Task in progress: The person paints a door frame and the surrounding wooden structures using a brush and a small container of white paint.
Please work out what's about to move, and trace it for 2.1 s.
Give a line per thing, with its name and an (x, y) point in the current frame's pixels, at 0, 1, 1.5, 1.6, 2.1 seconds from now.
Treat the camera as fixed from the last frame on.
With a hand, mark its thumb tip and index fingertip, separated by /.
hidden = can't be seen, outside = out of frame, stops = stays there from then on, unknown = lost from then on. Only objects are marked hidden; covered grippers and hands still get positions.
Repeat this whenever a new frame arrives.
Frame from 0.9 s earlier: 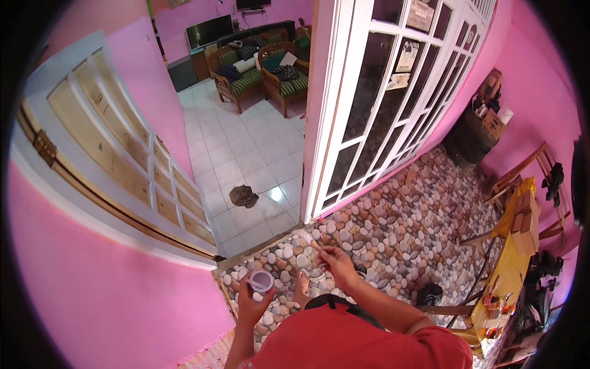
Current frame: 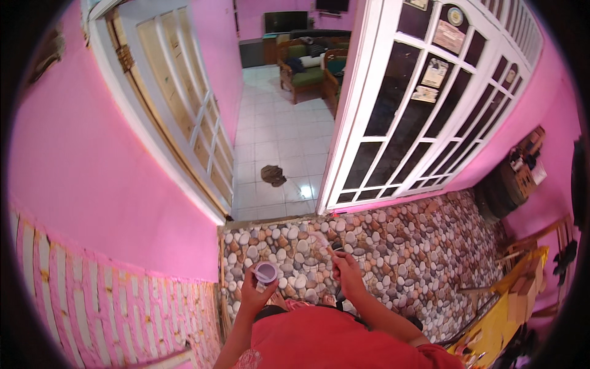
small plastic paint container: (266, 273) (313, 299) (306, 309) (299, 314) (272, 334)
small paintbrush: (326, 245) (349, 253) (340, 263) (334, 267) (297, 296)
left hand: (277, 282)/(261, 265) (327, 306)/(304, 291) (319, 317)/(298, 300) (312, 323)/(292, 306) (284, 343)/(265, 325)
right hand: (335, 259)/(333, 255) (359, 261)/(356, 259) (350, 270)/(348, 269) (344, 276)/(343, 275) (308, 303)/(306, 300)

